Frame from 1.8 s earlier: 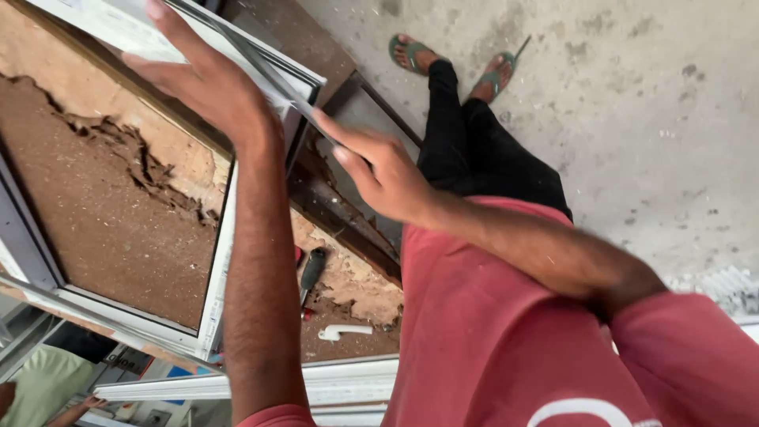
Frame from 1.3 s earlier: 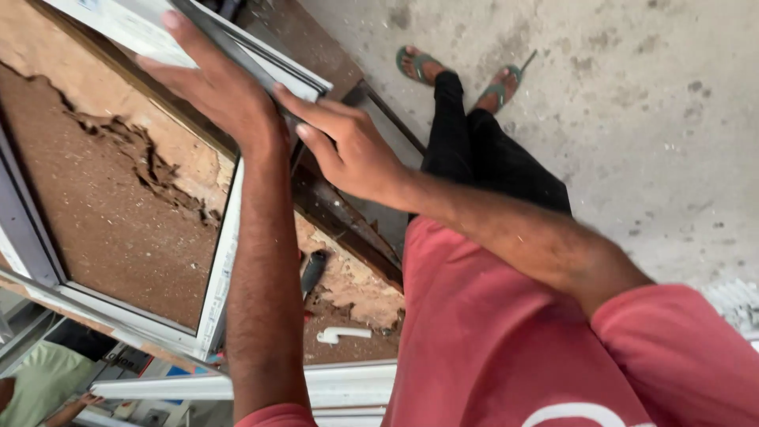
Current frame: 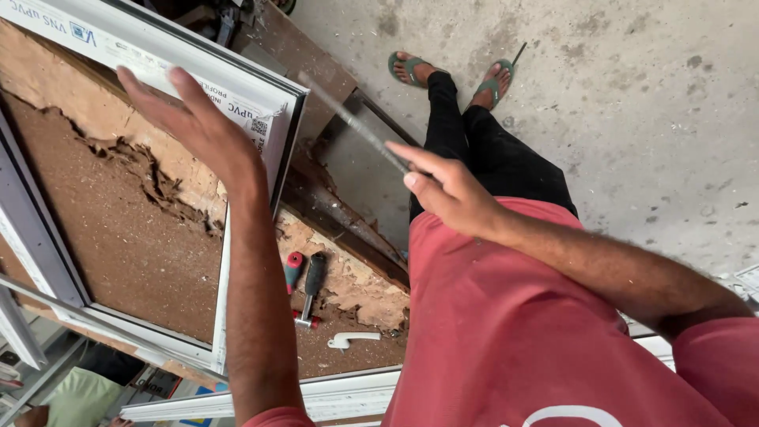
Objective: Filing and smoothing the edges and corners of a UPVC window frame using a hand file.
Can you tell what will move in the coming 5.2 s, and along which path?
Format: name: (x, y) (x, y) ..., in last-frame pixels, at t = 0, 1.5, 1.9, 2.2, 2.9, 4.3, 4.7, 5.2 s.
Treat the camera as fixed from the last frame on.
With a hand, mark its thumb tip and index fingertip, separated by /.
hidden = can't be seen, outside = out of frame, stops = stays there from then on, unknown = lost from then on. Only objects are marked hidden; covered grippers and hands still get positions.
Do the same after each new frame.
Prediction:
long metal hand file: (362, 128) (293, 146) (284, 131) (285, 146) (282, 108) (288, 85) (312, 92) (278, 103)
white uPVC window frame: (130, 184) (149, 190) (146, 180) (148, 180) (141, 194) (137, 187) (134, 169) (133, 160)
left hand: (183, 93)/(134, 90) (232, 78)/(185, 35) (225, 74)/(177, 39) (224, 74)/(179, 35) (228, 78)/(188, 40) (205, 76)/(167, 27) (248, 67)/(254, 72) (201, 59)/(156, 4)
right hand: (408, 180)/(391, 144) (294, 190)/(293, 210) (291, 185)/(286, 208) (293, 195)/(278, 213) (283, 153)/(277, 185) (298, 109)/(296, 139) (328, 135)/(326, 157) (296, 151)/(279, 148)

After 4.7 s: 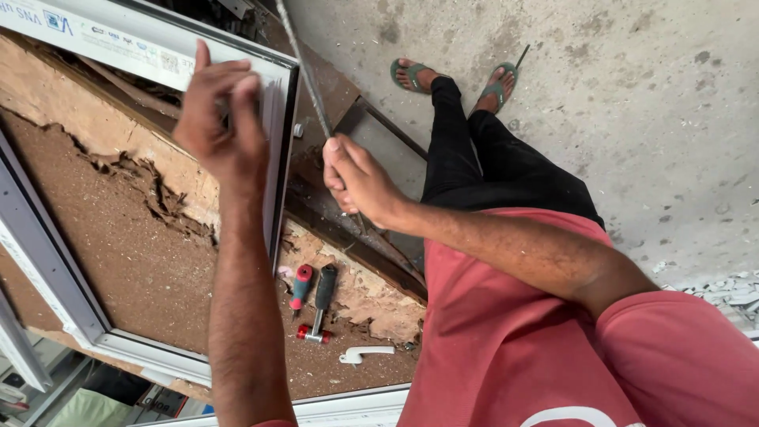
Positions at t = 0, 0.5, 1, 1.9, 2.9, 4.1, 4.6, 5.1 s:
long metal hand file: (315, 101) (281, 114) (277, 99) (282, 115) (280, 107) (272, 87) (331, 189) (398, 133)
white uPVC window frame: (130, 190) (128, 179) (154, 181) (146, 185) (140, 181) (163, 181) (151, 175) (152, 177)
left hand: (248, 76)/(254, 82) (198, 69)/(150, 13) (199, 89)/(162, 38) (190, 90)/(147, 35) (192, 96)/(221, 94) (193, 93)/(206, 83) (220, 82)/(219, 63) (255, 81)/(253, 80)
right hand: (334, 145)/(332, 167) (301, 163)/(283, 160) (288, 148)/(290, 174) (294, 157)/(295, 181) (308, 156)/(309, 177) (306, 133)/(304, 151) (368, 215)/(382, 235) (417, 178)/(409, 180)

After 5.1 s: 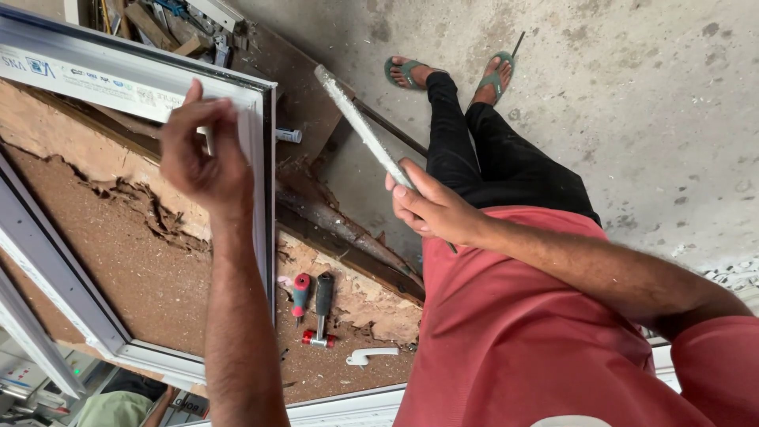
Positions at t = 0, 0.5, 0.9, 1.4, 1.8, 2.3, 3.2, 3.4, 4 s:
long metal hand file: (376, 145) (370, 145) (345, 146) (258, 118) (278, 141) (358, 190) outside outside (283, 6)
white uPVC window frame: (133, 208) (130, 207) (128, 204) (129, 212) (123, 210) (124, 202) (37, 88) (38, 92) (53, 97)
left hand: (229, 105)/(225, 106) (173, 71)/(164, 64) (219, 79)/(206, 78) (170, 102)/(137, 76) (174, 99)/(122, 62) (151, 97)/(110, 73) (224, 90)/(167, 64) (249, 92)/(216, 60) (228, 110)/(232, 99)
right hand: (397, 189)/(390, 191) (390, 183)/(383, 184) (373, 186)/(359, 190) (286, 170)/(288, 171) (298, 184)/(298, 170) (395, 218)/(392, 212) (431, 39)/(428, 29) (436, 18)/(438, 7) (326, 60)/(312, 6)

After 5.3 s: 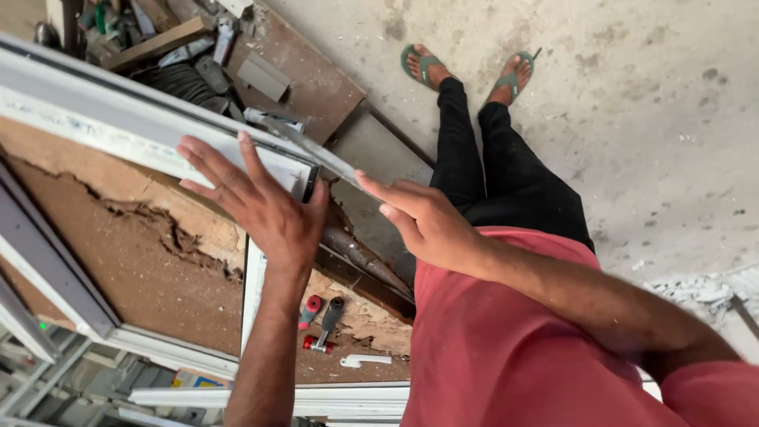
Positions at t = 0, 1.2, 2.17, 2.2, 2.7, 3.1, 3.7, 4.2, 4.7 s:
long metal hand file: (325, 159) (284, 133) (428, 168) (430, 168) (317, 159) (322, 153) (425, 174) (338, 159) (307, 151)
white uPVC window frame: (136, 225) (151, 237) (152, 271) (154, 265) (173, 276) (182, 271) (159, 280) (144, 280) (143, 266)
left hand: (321, 174)/(233, 144) (329, 177)/(241, 146) (321, 153)/(313, 162) (324, 157)/(316, 164) (275, 165)/(287, 150) (277, 178)/(288, 162) (325, 141)/(312, 160) (272, 116)/(271, 109) (243, 140)/(220, 92)
right hand: (386, 210)/(360, 172) (345, 191)/(323, 151) (434, 216)/(427, 182) (432, 214)/(427, 182) (326, 200)/(318, 213) (326, 175)/(316, 195) (427, 197)/(425, 216) (344, 221)/(339, 201) (309, 216)/(323, 163)

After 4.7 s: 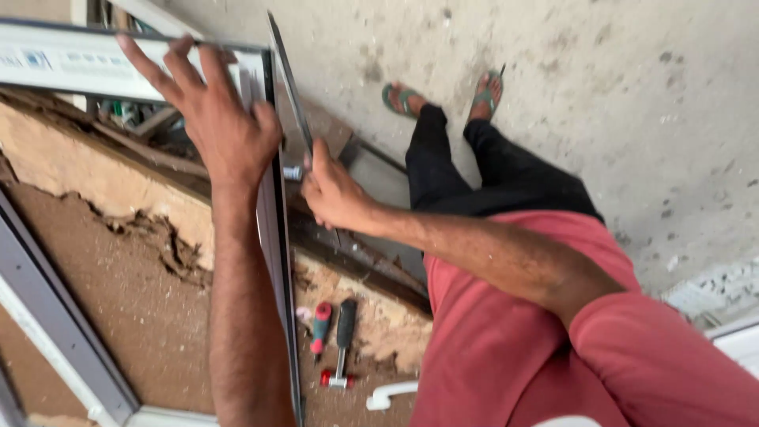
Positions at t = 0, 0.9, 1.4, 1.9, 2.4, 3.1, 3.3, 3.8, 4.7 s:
long metal hand file: (298, 113) (296, 133) (286, 87) (288, 119) (280, 84) (274, 26) (281, 70) (297, 107) (282, 73)
white uPVC window frame: (136, 231) (138, 237) (145, 229) (144, 236) (160, 168) (145, 215) (120, 255) (131, 210) (150, 210)
left hand: (234, 101)/(210, 47) (234, 107)/(224, 51) (257, 120)/(248, 78) (227, 95)/(192, 15) (257, 112)/(224, 78) (271, 52)/(226, 15) (254, 91)/(227, 54) (251, 80)/(224, 44) (260, 81)/(231, 55)
right hand: (306, 181)/(315, 128) (306, 202)/(312, 159) (300, 159)/(317, 109) (292, 188)/(306, 139) (289, 151)/(298, 138) (307, 118)/(307, 79) (304, 149)/(306, 90) (317, 193)/(316, 143) (300, 127)/(304, 79)

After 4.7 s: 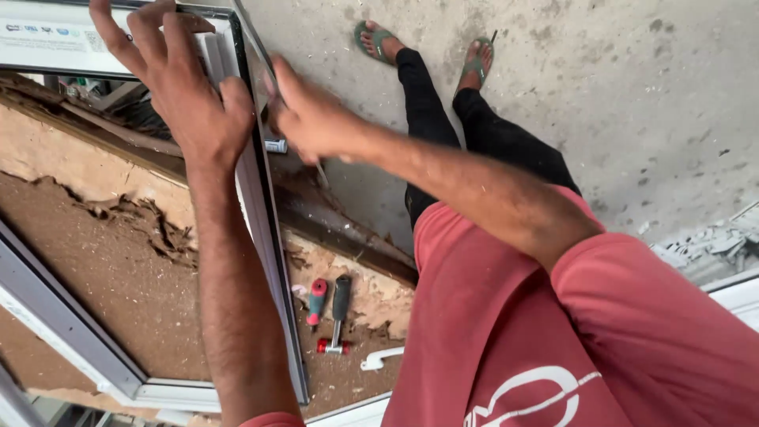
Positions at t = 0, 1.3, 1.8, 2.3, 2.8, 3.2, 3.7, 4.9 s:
long metal hand file: (261, 57) (258, 90) (275, 104) (281, 86) (404, 93) (415, 68) (330, 30) (219, 6)
white uPVC window frame: (128, 213) (122, 219) (79, 279) (86, 278) (95, 252) (81, 265) (96, 211) (118, 188)
left hand: (238, 72)/(204, 40) (233, 70)/(196, 33) (207, 90)/(166, 20) (222, 50)/(155, 15) (236, 17)/(229, 23) (254, 13)/(228, 11) outside (187, 24)/outside
right hand: (282, 116)/(284, 62) (279, 166)/(283, 112) (290, 166)/(289, 120) (306, 137)/(296, 124) (410, 134)/(408, 124) (414, 109)/(413, 98) (371, 98)/(356, 81) (299, 85)/(289, 63)

